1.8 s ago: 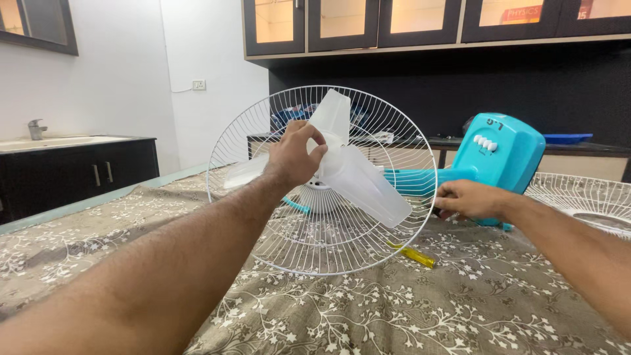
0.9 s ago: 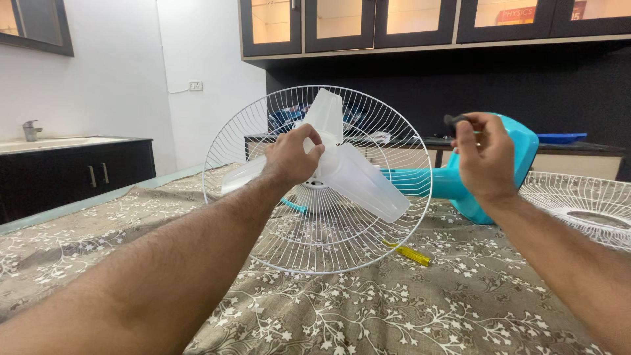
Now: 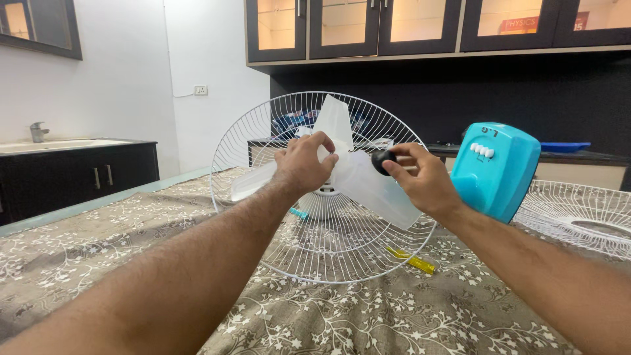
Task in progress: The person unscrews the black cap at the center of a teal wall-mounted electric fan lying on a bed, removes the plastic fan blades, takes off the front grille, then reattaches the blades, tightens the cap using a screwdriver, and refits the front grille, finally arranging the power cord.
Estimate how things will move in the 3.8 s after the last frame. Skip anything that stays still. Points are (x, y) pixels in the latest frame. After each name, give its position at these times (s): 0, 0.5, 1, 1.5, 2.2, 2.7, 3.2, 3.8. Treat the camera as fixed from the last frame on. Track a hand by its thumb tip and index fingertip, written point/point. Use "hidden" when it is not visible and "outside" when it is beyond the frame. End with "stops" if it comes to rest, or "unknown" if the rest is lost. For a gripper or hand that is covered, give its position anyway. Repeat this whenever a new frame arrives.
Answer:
black fan cap: (384, 162) (373, 131) (336, 146) (331, 149) (338, 139) (331, 150) stops
left hand: (334, 160)/(330, 153) (335, 164)/(329, 149) (338, 169)/(322, 140) (337, 169)/(321, 139) (337, 168)/(321, 139) (336, 169)/(321, 139) (337, 169)/(321, 139) (337, 167)/(327, 137)
right hand: (386, 165)/(389, 154) (388, 127)/(375, 130) (344, 148)/(340, 133) (334, 155)/(330, 140) (345, 129)/(339, 131) (335, 156)/(330, 143) (327, 154)/(335, 141) (318, 145)/(347, 150)

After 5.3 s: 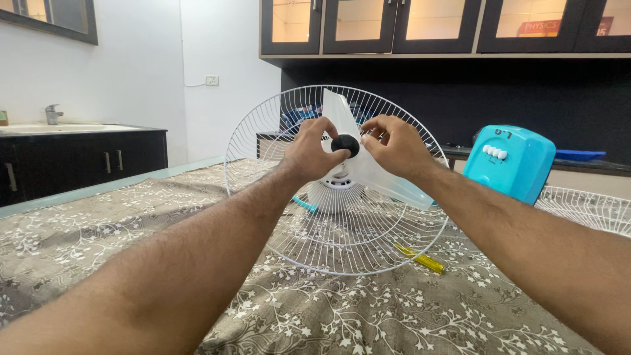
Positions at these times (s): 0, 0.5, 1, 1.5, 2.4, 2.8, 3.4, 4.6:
right hand: (364, 142)/(364, 130) (374, 153)/(379, 144) (373, 157)/(379, 146) (374, 160)/(379, 146) (382, 195)/(399, 166) (383, 197)/(402, 171) stops

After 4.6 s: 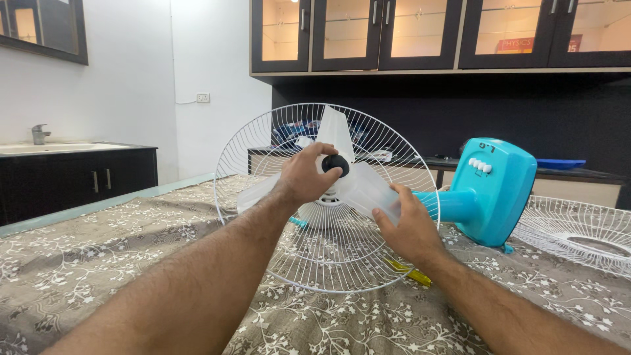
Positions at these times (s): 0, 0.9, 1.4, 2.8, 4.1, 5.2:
left hand: (337, 172)/(333, 153) (347, 169)/(341, 158) stops

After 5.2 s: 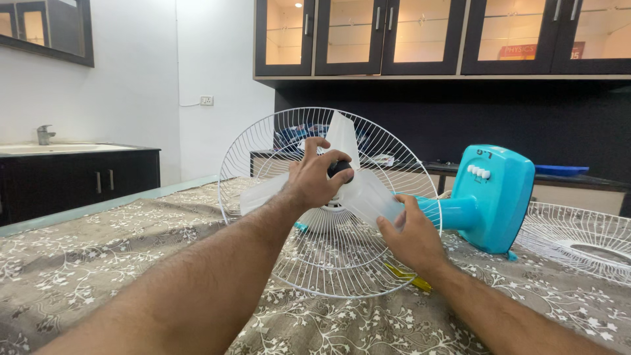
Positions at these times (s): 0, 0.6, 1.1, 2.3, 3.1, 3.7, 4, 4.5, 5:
black fan cap: (340, 172) (339, 172) (338, 171) (351, 165) (355, 164) hidden hidden hidden hidden
left hand: (350, 174)/(344, 164) (352, 173)/(342, 166) (347, 175)/(342, 162) (361, 172)/(337, 172) (362, 166)/(339, 169) (359, 164)/(338, 173) (362, 167)/(337, 172) (358, 162)/(339, 173) (363, 167)/(334, 173)
right hand: (380, 221)/(399, 198) (380, 222)/(399, 198) (378, 223)/(398, 198) (376, 222)/(394, 237) (373, 225)/(389, 235) stops

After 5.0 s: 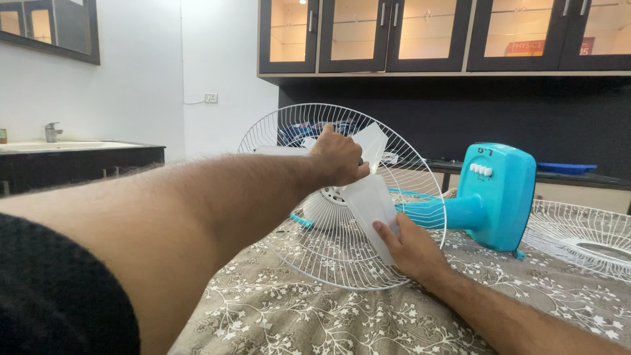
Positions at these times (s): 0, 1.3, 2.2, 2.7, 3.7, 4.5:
white wire front grille: (588, 239) (588, 239) (588, 239) (588, 239) (590, 235) (597, 208)
left hand: (367, 164)/(338, 170) (367, 164)/(345, 170) (367, 175)/(352, 183) (375, 219)/(358, 229) (371, 232)/(351, 241) (363, 217)/(345, 228)
right hand: (377, 224)/(391, 234) (378, 224)/(394, 235) (378, 226)/(391, 231) (431, 195)/(435, 198) (548, 250)/(570, 256) (579, 235)/(589, 245)

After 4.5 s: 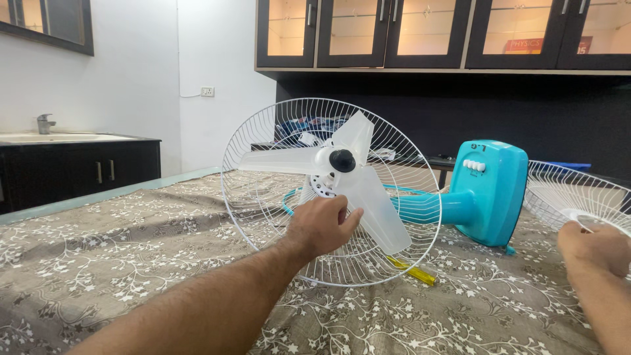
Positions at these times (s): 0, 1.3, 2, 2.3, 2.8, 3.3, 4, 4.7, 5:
white wire front grille: (587, 205) (580, 236) stops
yellow-handled screwdriver: (415, 272) (415, 272) (407, 264) (425, 252) (442, 255) stops
left hand: (359, 213)/(341, 225) (356, 209)/(336, 223) (356, 210)/(336, 225) (358, 209)/(337, 225) (356, 208)/(339, 222) (348, 159)/(336, 157) (354, 165)/(332, 169) (360, 165)/(339, 164) (358, 163)/(336, 171)
right hand: (569, 232)/(579, 242) (462, 223)/(463, 225) (420, 273)/(421, 269) (436, 254)/(445, 260) (449, 239)/(457, 238) (453, 196)/(456, 204) (355, 210)/(353, 239) (357, 211)/(357, 242) (358, 211)/(358, 241)

